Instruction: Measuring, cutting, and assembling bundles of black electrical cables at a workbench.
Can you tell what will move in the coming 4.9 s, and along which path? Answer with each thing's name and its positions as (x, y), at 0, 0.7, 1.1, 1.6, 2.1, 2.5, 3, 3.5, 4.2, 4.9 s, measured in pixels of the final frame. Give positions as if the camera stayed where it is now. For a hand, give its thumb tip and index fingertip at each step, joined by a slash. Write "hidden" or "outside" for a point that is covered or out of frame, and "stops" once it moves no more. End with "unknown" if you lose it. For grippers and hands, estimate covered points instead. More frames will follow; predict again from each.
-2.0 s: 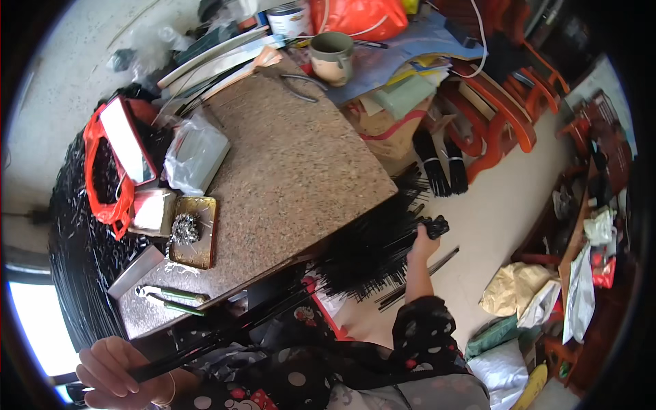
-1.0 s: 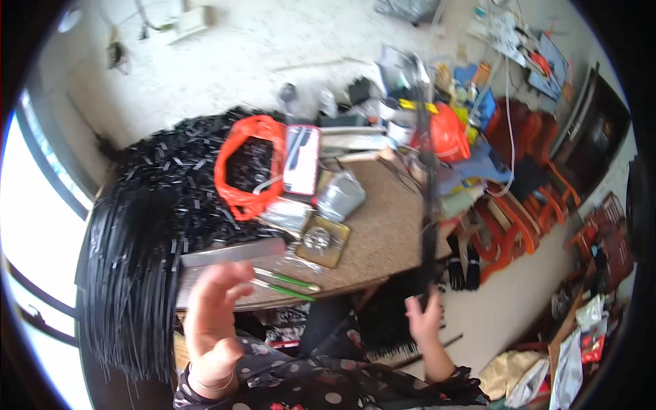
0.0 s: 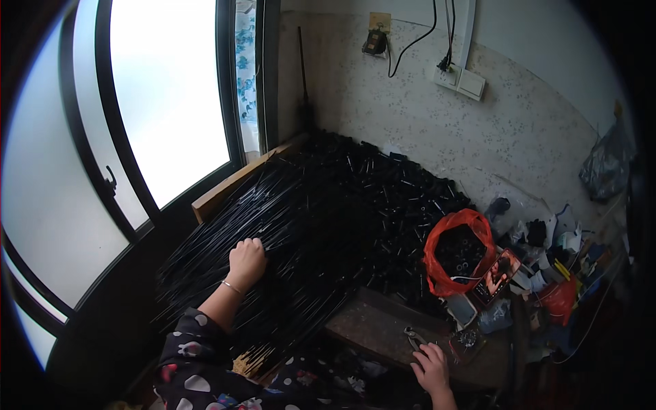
bundle of thin black rods: hidden (251, 196) (430, 96) (441, 215) (467, 266) (451, 267) (445, 282) (418, 259) (416, 331) (398, 342)
single thin black rod: hidden hidden hidden hidden hidden (308, 253) (360, 188) hidden hidden hidden
left hand: (261, 256)/(257, 249) (293, 198)/(270, 201) (432, 149)/(416, 163) (440, 270)/(434, 266) (369, 293)/(351, 290) (293, 273)/(286, 275) (353, 217)/(350, 189) (436, 287)/(441, 287) (411, 368)/(417, 367) (379, 369)/(414, 353)
right hand: (414, 366)/(416, 356) (426, 360)/(425, 355) (428, 359)/(427, 354) (420, 361)/(433, 343) (441, 341)/(440, 333) (439, 345)/(433, 335) (431, 339)/(427, 332) (398, 350)/(409, 334) (439, 331)/(405, 332) (470, 339)/(429, 334)

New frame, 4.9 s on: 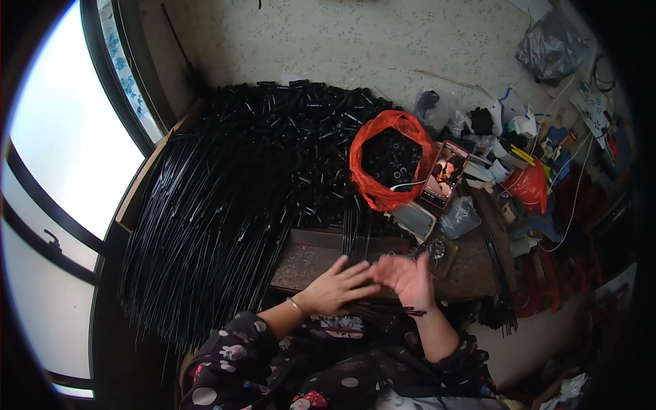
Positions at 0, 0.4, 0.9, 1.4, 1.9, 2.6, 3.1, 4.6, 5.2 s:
bundle of thin black rods: (356, 277) (349, 285) (352, 281) (348, 269) (346, 267) (347, 258) (341, 253) (340, 254) (349, 258)
thin metal wire: hidden hidden hidden hidden hidden hidden (401, 225) (370, 286) (348, 297)
left hand: (348, 311)/(377, 284) (349, 316)/(369, 301) (355, 318)/(364, 309) (357, 317)/(364, 308) (354, 309)/(368, 296) (370, 311)/(381, 300) (370, 296)/(378, 285) (375, 309)/(384, 284) (359, 306)/(363, 265)
right hand: (431, 254)/(382, 259) (374, 219)/(378, 198) (364, 228)/(375, 204) (360, 238)/(354, 239) (358, 312)/(350, 302) (403, 216)/(404, 212) (408, 228)/(404, 223) (389, 289)/(383, 281) (376, 295)/(366, 286)

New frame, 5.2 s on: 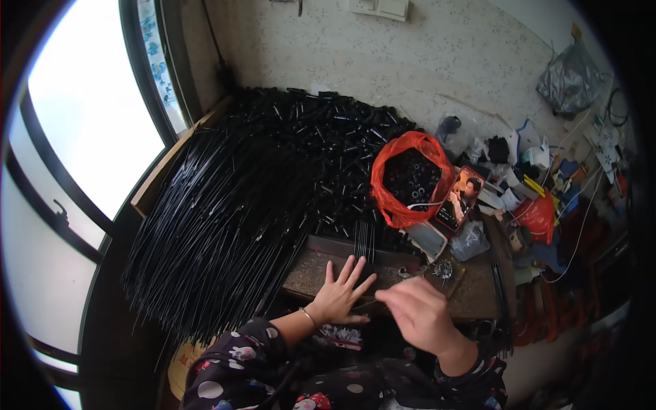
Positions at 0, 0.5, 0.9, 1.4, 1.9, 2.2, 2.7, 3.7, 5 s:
bundle of thin black rods: (362, 269) (356, 282) (354, 282) (352, 286) (353, 285) (354, 284) (354, 285) (356, 282) (354, 289)
thin metal wire: (367, 302) (367, 309) (368, 314) (368, 320) stops
left hand: (366, 316)/(375, 277) (350, 309)/(368, 275) (344, 333)/(358, 296) (349, 337)/(358, 295) unknown
right hand: (391, 303)/(384, 293) (356, 382)/(343, 369) (427, 237)/(428, 236) (385, 254)/(382, 249) (380, 256)/(376, 252) (380, 253)/(375, 250) (375, 252)/(371, 250) (384, 254)/(379, 250) (389, 258)/(383, 254)

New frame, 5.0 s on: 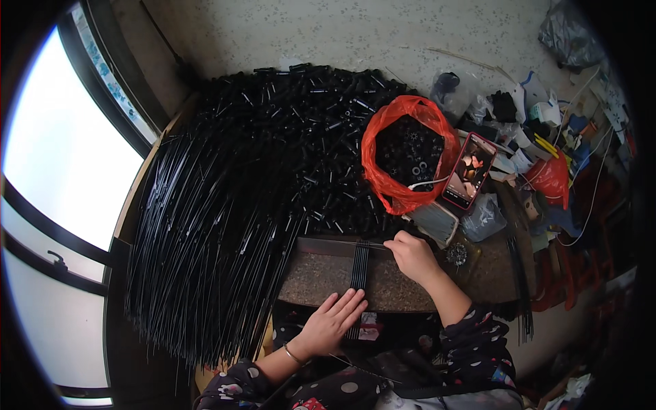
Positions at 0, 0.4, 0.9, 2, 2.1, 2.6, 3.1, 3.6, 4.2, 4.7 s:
bundle of thin black rods: (358, 289) (358, 287) (359, 287) (363, 335) (394, 363) (367, 290) (419, 298) (382, 330) (372, 332) (373, 344)
thin metal wire: (367, 245) (364, 243) (376, 241) hidden hidden hidden hidden hidden (386, 292) (384, 300)
left hand: (346, 333)/(365, 300) (351, 336)/(365, 300) (350, 340)/(367, 299) (368, 346)/(371, 312) (371, 346)/(382, 320) (317, 268)/(338, 276) (419, 338)/(415, 288) (363, 195)/(361, 167) (316, 111)/(315, 104) (305, 203)/(297, 195)
right hand: (394, 249)/(387, 245) (394, 248)/(388, 243) (400, 241)/(395, 237) (430, 393)/(408, 395) outside (422, 281)/(391, 281) (402, 308)/(390, 303) (389, 299)/(380, 296) (373, 298)/(364, 296) (382, 307)/(377, 302)

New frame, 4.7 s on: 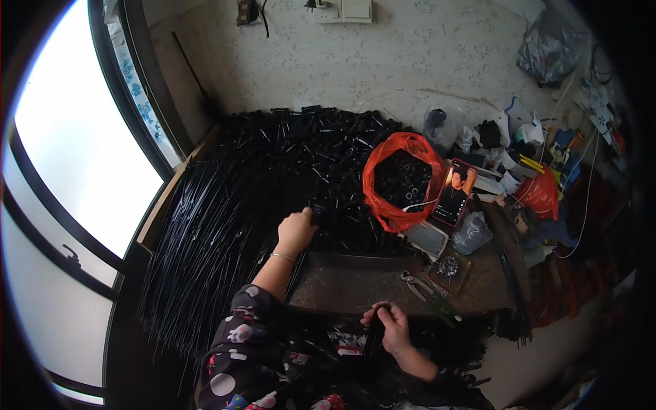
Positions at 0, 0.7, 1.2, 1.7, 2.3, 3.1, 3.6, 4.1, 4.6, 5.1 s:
bundle of thin black rods: (374, 343) (377, 354) (372, 368) (369, 369) (370, 368) (366, 372) (365, 372) (369, 374) stops
thin metal wire: (383, 303) (380, 312) (372, 318) (366, 319) (365, 319) (359, 323) (363, 323) hidden hidden hidden
long black plastic sleeve: hidden (342, 287) (337, 313) (330, 310) (331, 321) (335, 322) (333, 319) (337, 320) (364, 302) (363, 305)
short black plastic cap: hidden hidden (358, 314) (361, 312) (363, 315) (361, 319) (358, 325) (361, 328) hidden hidden
left hand: (315, 223)/(308, 216) (362, 285)/(362, 289) (355, 323)/(360, 312) (354, 319)/(356, 311) (357, 326)/(359, 312) (356, 328)/(358, 320) (349, 338)/(347, 331) (355, 334)/(361, 325) (368, 311)/(373, 291) (366, 314)/(371, 298)
right hand: (381, 308)/(377, 306) (379, 318)/(375, 315) (380, 318)/(381, 313) (370, 321)/(375, 314) (370, 322)/(374, 315) (367, 325)/(358, 322) (363, 333)/(353, 331) (368, 335)/(359, 333) (370, 329)/(369, 330) (366, 331)/(365, 332)

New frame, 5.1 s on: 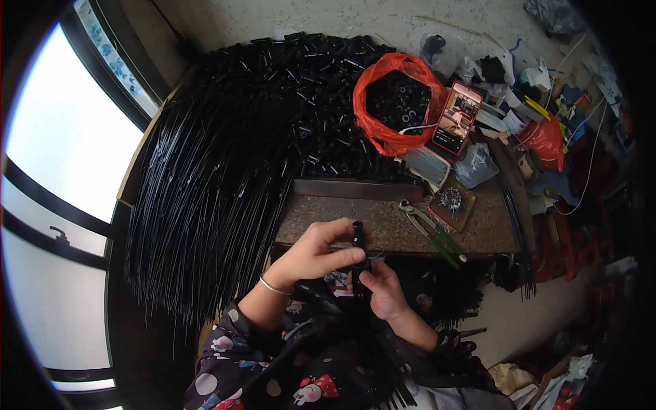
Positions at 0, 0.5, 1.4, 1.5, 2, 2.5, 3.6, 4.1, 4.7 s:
bundle of thin black rods: (369, 318) (369, 314) (372, 313) (371, 314) (368, 317) (352, 280) (350, 267) (348, 265) (336, 281)
long black plastic sleeve: (359, 240) (357, 239) (386, 252) (386, 263) (368, 306) (366, 249) (355, 240) (349, 246) (338, 272)
left hand: (363, 251)/(367, 231) (358, 254)/(355, 242) (374, 285)/(377, 261) (370, 287)/(374, 267) (356, 312)/(359, 299) (367, 274)/(364, 255) (368, 268)/(368, 253) (366, 267)/(371, 250) (366, 280)/(354, 265)
right hand: (364, 272)/(362, 273) (366, 269)/(362, 269) (384, 280)/(372, 264) (385, 284)/(369, 266) (369, 313)/(360, 296) (362, 276)/(366, 262) (362, 266)/(369, 261) (360, 264)/(380, 249) (416, 280)/(427, 267)

